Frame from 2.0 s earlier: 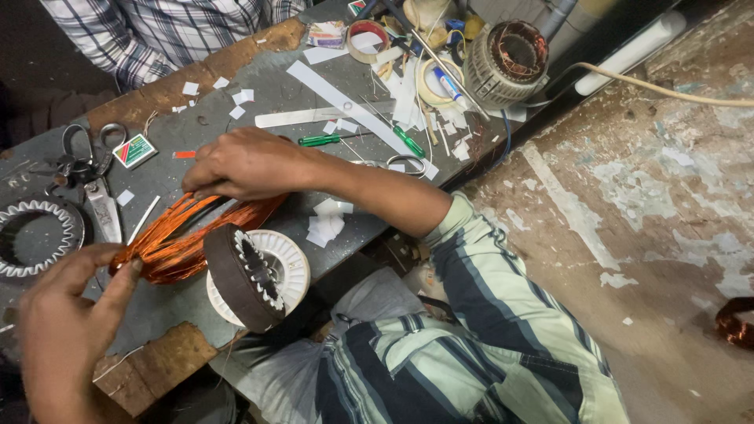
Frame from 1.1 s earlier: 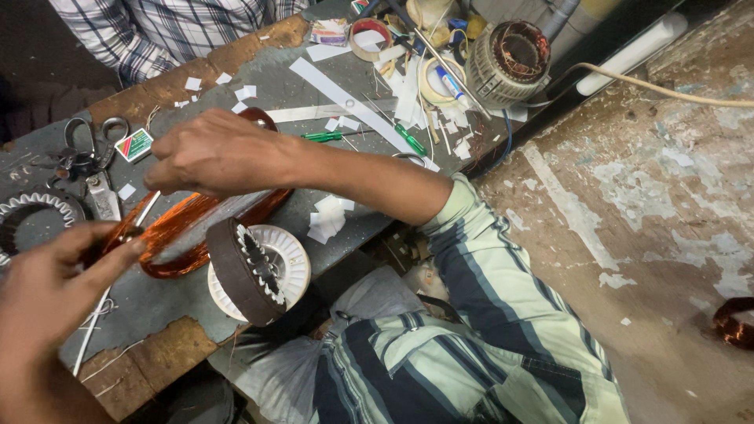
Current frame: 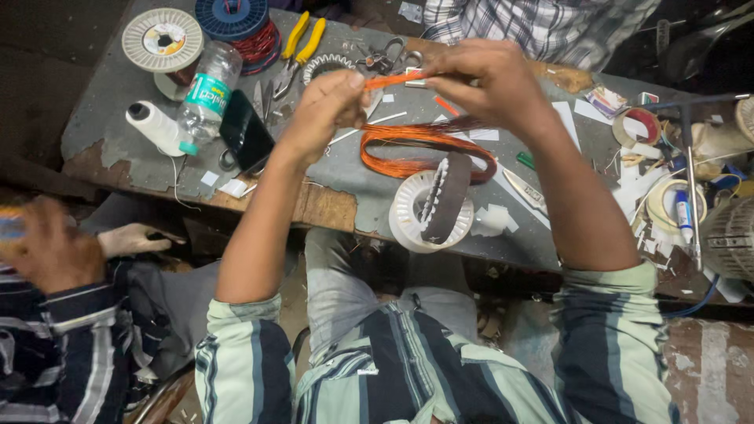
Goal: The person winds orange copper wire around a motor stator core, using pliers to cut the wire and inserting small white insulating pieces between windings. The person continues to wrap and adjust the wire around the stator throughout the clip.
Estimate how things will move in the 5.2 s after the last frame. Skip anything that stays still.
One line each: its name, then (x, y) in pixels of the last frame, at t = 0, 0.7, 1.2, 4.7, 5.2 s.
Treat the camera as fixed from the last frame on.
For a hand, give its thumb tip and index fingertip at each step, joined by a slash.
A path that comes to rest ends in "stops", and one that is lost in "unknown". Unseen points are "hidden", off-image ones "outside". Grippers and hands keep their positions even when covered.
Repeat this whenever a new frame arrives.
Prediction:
orange copper wire coil: (395, 81) (398, 77) (342, 75) (334, 137) (376, 104)
large silver scissors: (536, 201) (536, 201) (536, 201) (536, 201) (559, 231)
left hand: (353, 78)/(360, 106) (304, 100)/(313, 119) (302, 122)/(303, 108) (305, 200)/(307, 176) (325, 162)/(331, 149)
right hand: (431, 86)/(432, 77) outside outside/(425, 20) (591, 159)/(599, 152) (580, 265)/(583, 255)

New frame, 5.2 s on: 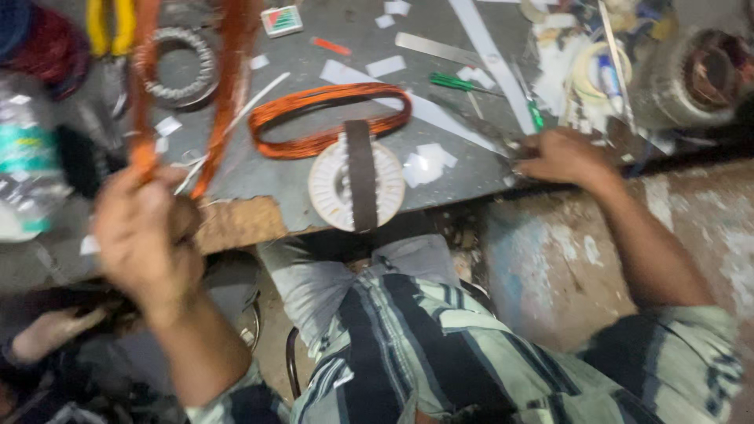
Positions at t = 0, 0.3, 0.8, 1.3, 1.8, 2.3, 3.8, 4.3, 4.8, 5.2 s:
orange copper wire coil: (188, 77) (208, 40) (176, 31) (185, 31) (168, 61) (164, 153) hidden (130, 216) (241, 188) (351, 176)
large silver scissors: (497, 140) (569, 88) (371, 19) outside (481, 102) (427, 117) stops
left hand: (154, 193)/(156, 170) (180, 156)/(201, 139) (210, 156)/(210, 126) (212, 156)/(215, 131) (131, 183)/(162, 164) (91, 258)/(129, 243) unknown
right hand: (527, 168)/(528, 153) (551, 122)/(546, 109) (398, 132)/(441, 57) (444, 70)/(467, 61) (492, 119)/(495, 102) (168, 38)/(120, 33) (414, 176)/(410, 134) (365, 211)/(338, 201) (350, 201)/(363, 186) (425, 195)/(431, 176)

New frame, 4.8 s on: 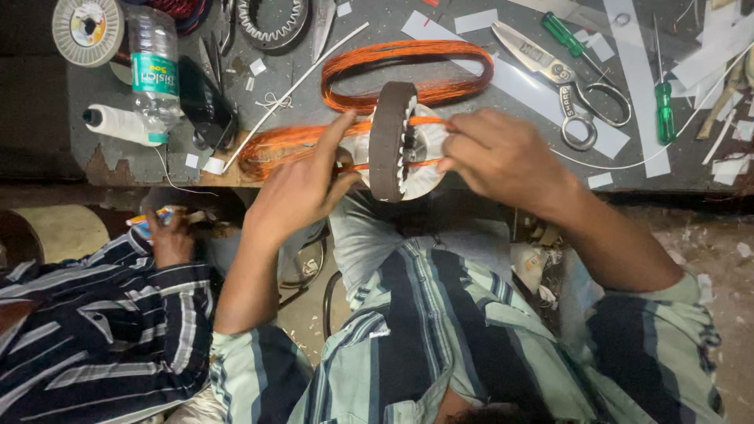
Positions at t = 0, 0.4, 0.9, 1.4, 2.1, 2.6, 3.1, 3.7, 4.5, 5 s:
orange copper wire coil: (336, 141) (449, 141) (445, 138) (447, 139) (451, 134) (437, 135) (440, 140) (451, 141) (461, 145) (512, 158)
dark stator core with white slot liners: (392, 141) (392, 141) (384, 147) (388, 148) (397, 141) (402, 139) (404, 132) (406, 137) (411, 138) (469, 146)
left hand: (352, 182)/(343, 115) (365, 189)/(364, 181) (363, 182)/(361, 171) (358, 180)/(368, 160) (359, 184)/(362, 172) (377, 130)/(392, 76) (370, 123)/(372, 110) (380, 136)/(374, 117) (375, 127)/(374, 114) (428, 152)/(414, 129)
right hand: (441, 168)/(459, 154) (532, 172)/(544, 151) (425, 182)/(429, 170) (419, 182)/(423, 171) (433, 185)/(422, 170) (437, 137)/(448, 119) (437, 135)/(433, 116) (441, 123)/(442, 116) (445, 131)/(430, 117) (604, 162)/(592, 143)

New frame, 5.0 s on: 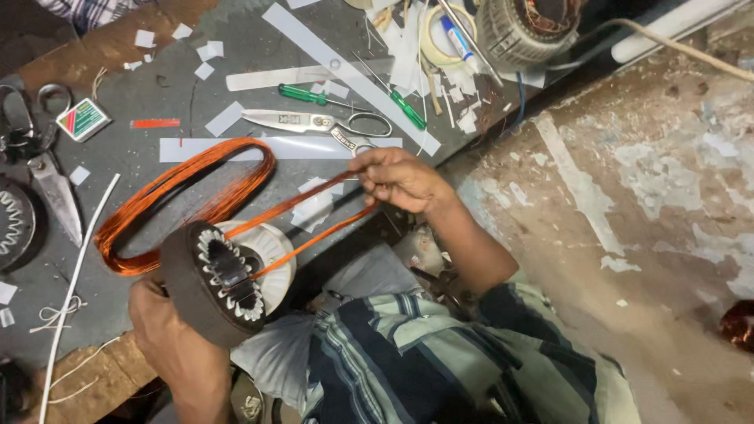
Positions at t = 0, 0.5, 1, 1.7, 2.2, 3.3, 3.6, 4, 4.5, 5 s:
orange copper wire coil: (300, 224) (289, 243) (335, 203) (342, 186) (333, 202) (330, 179) (350, 161) (359, 199) (336, 220) (340, 232)
dark stator core with white slot liners: (213, 283) (226, 283) (233, 275) (241, 273) (257, 246) (252, 233) (249, 237) (232, 257) (214, 267) (219, 278)
left hand: (221, 274)/(192, 263) (236, 283)/(207, 261) (218, 295)/(214, 284) (300, 318)/(208, 290) (217, 307)/(216, 292) (199, 254)/(186, 242) (226, 283)/(156, 266) (260, 309)/(206, 250) (321, 284)/(293, 275) (302, 237)/(299, 203)
right hand: (368, 178)/(351, 170) (288, 240)/(275, 219) (268, 265)/(239, 233) (284, 262)/(248, 223) (287, 231)/(259, 219) (281, 213)/(269, 213) (288, 206)/(269, 211) (281, 264)/(262, 217) (315, 248)/(296, 223) (422, 248)/(364, 238)

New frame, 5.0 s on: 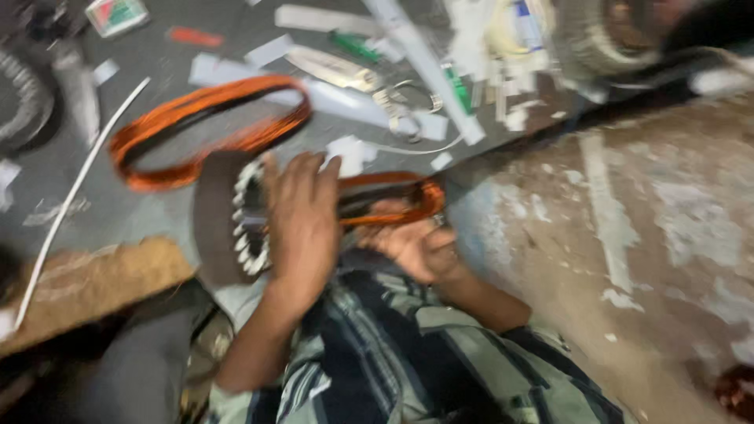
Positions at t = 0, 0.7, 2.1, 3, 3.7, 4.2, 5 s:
orange copper wire coil: (365, 200) (298, 200) (308, 192) (283, 209) (280, 214) (286, 214) (293, 205)
dark stator core with white slot liners: (232, 217) (215, 206) (235, 204) (237, 198) (226, 200) (222, 202) (233, 196)
small white insulating piece: hidden hidden hidden hidden hidden (362, 154) (388, 176)
left hand: (326, 196)/(333, 160) (373, 200)/(369, 181) (202, 196)/(192, 180) (207, 227)/(210, 206) (213, 238)/(212, 208) (212, 237)/(204, 208) (208, 225)/(205, 200)
right hand: (443, 236)/(385, 212) (456, 193)/(415, 207) (306, 200)/(296, 193) (285, 216)/(283, 203) (301, 222)/(281, 202) (377, 184)/(376, 146) (390, 185)/(388, 166)

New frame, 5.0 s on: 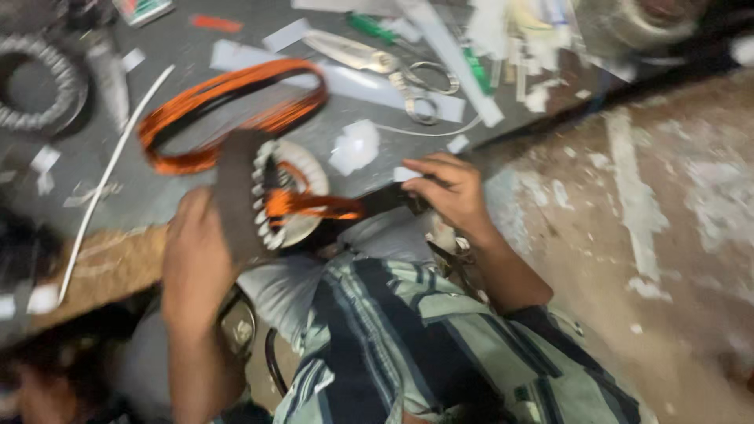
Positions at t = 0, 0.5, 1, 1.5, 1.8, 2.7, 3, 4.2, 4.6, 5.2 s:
orange copper wire coil: (309, 205) (316, 201) (301, 190) (299, 187) (297, 188) (308, 193) (299, 197) (309, 207) stops
small white insulating piece: (406, 174) (391, 196) (317, 168) (318, 163) (315, 168) hidden hidden hidden hidden hidden
left hand: (225, 224)/(222, 199) (232, 221)/(228, 201) (230, 219)/(223, 202) (220, 218)/(223, 199) (221, 222)/(223, 200) (231, 213)/(238, 190) (235, 215)/(247, 196) (240, 193)/(233, 180) stops
right hand: (408, 184)/(406, 165) (396, 198)/(393, 191) (309, 208)/(324, 202) (305, 209)/(311, 199) (312, 207)/(289, 202) (303, 171)/(285, 162) (302, 180)/(281, 159) (294, 181)/(291, 168) stops

